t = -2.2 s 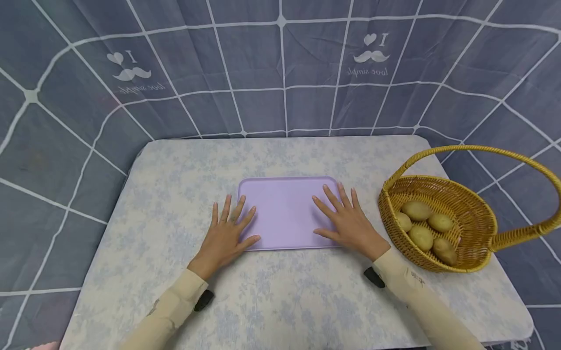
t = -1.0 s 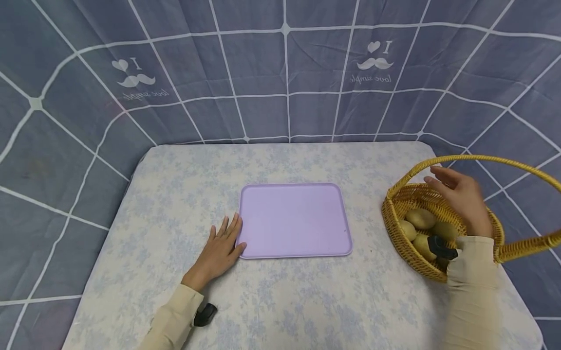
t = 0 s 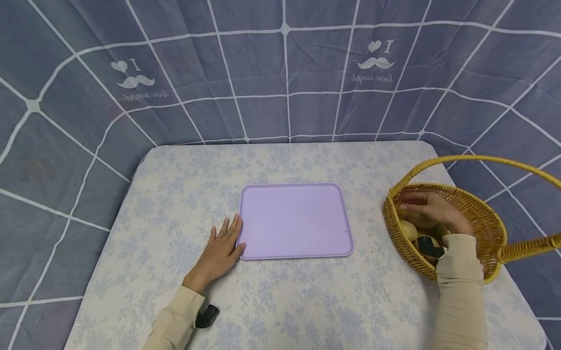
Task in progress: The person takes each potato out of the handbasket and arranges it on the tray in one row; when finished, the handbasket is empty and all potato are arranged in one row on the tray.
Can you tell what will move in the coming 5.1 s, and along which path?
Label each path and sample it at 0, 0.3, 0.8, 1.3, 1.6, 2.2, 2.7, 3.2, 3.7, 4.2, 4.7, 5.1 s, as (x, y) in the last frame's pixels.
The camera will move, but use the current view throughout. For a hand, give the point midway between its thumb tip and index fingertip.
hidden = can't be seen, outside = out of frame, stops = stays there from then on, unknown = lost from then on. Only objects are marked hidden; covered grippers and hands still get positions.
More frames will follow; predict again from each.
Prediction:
large oval potato: (420, 220) (420, 220) (421, 216) (420, 208) (423, 201) (390, 193) (279, 206) (252, 218) stops
right hand: (399, 204) (401, 209) (412, 215) (413, 199) (418, 194) (386, 187) (269, 202) (240, 217) (238, 218) (238, 219) (250, 215) (345, 190)

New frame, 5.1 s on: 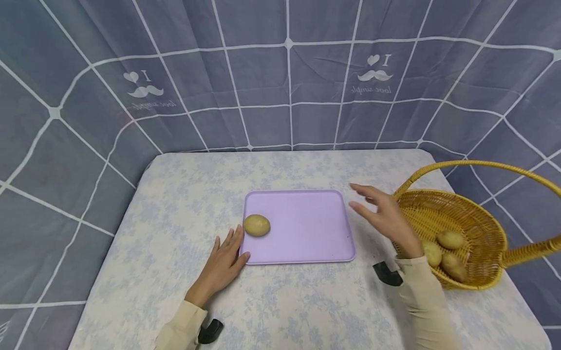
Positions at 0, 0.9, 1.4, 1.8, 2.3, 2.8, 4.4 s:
small yellow potato: (451, 239) (451, 239) (451, 239) (451, 239) (440, 236) (441, 233) (374, 190)
right hand: (348, 195) (450, 195) (443, 213) (441, 219) (439, 230) (440, 227) (374, 187)

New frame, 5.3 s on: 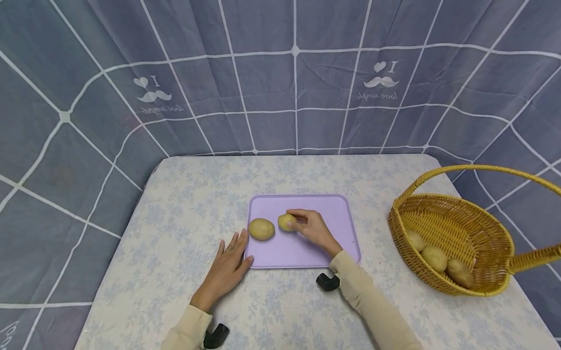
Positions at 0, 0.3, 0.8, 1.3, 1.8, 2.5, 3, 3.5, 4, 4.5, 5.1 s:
right hand: (284, 219) (280, 224) (277, 224) (313, 206) (367, 200) (422, 205) (422, 212) (413, 229) (417, 240) (412, 240) (410, 239)

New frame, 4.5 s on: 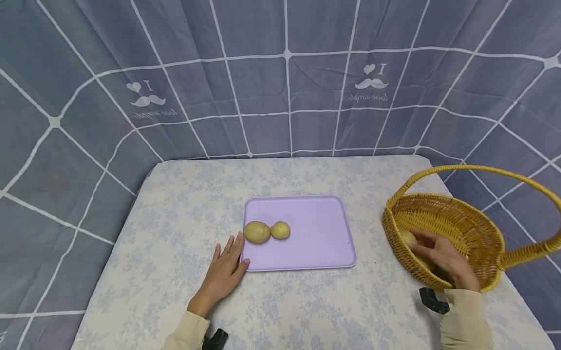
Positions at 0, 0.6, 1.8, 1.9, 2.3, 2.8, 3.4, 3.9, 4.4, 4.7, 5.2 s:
round pale potato: (408, 239) (408, 238) (404, 209) (399, 205) (359, 200) (309, 222) (302, 229) stops
right hand: (406, 238) (404, 237) (407, 210) (401, 206) (360, 199) (308, 220) (299, 227) (296, 229) (307, 219) (345, 204) (407, 215)

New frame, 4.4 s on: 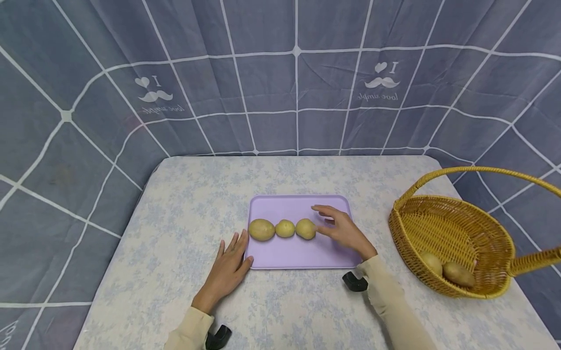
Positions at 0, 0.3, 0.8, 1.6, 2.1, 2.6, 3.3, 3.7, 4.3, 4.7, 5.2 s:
oval yellow potato: (430, 263) (430, 263) (430, 263) (430, 263) (428, 259) (430, 251) (420, 233) (393, 222) (343, 229) (332, 234) (326, 234)
right hand: (311, 219) (350, 205) (414, 217) (415, 248) (416, 253) (422, 242) (415, 226) (389, 216) (336, 222) (323, 227) (315, 227)

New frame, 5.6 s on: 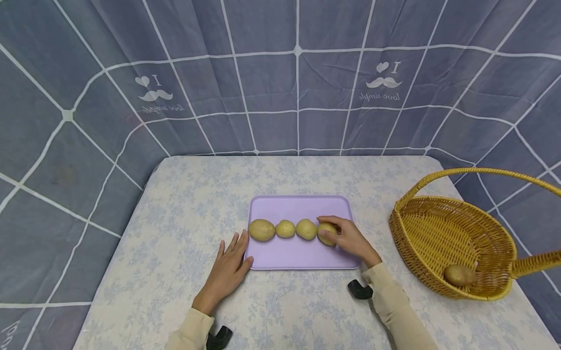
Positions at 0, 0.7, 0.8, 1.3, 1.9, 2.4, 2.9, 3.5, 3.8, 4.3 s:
brownish oblong potato: (459, 275) (459, 275) (459, 275) (459, 275) (459, 275) (438, 261) (433, 259) (435, 249) (436, 237) (416, 219)
right hand: (317, 226) (373, 210) (390, 211) (436, 229) (438, 244) (432, 252) (426, 255) (432, 243) (434, 231) (415, 216)

